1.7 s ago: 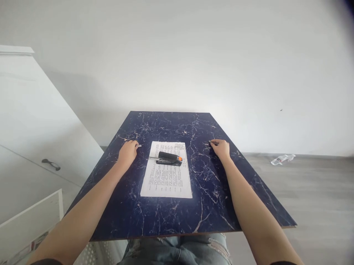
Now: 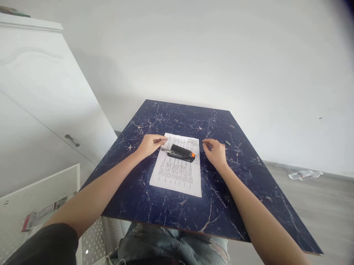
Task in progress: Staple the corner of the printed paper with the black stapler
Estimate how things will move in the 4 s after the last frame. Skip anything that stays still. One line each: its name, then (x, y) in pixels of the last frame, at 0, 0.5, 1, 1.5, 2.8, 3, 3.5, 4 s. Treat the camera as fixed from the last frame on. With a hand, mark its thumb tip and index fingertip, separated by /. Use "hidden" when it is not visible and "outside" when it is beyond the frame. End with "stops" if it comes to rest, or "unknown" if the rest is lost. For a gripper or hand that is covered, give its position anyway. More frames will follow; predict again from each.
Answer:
silver staple strip: (163, 140) (166, 150) hidden hidden hidden hidden hidden hidden
left hand: (167, 142)/(168, 139) (166, 152)/(170, 150) (167, 152)/(170, 149) (167, 153)/(171, 151) (167, 150)/(174, 145) (170, 151)/(176, 148) (169, 143)/(171, 142) (156, 136)/(152, 130)
right hand: (205, 145)/(202, 142) (204, 146)/(201, 144) (204, 146)/(201, 144) (204, 146)/(201, 144) (187, 160)/(185, 148) (186, 160)/(185, 149) (186, 161)/(185, 148) (188, 161)/(185, 153)

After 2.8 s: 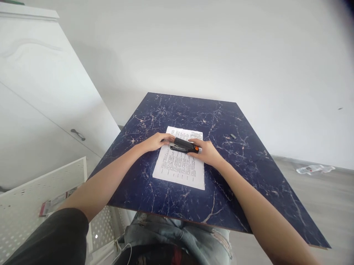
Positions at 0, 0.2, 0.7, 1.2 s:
left hand: (169, 143)/(176, 139) (173, 144)/(179, 142) (171, 136)/(173, 135) (159, 130)/(154, 124)

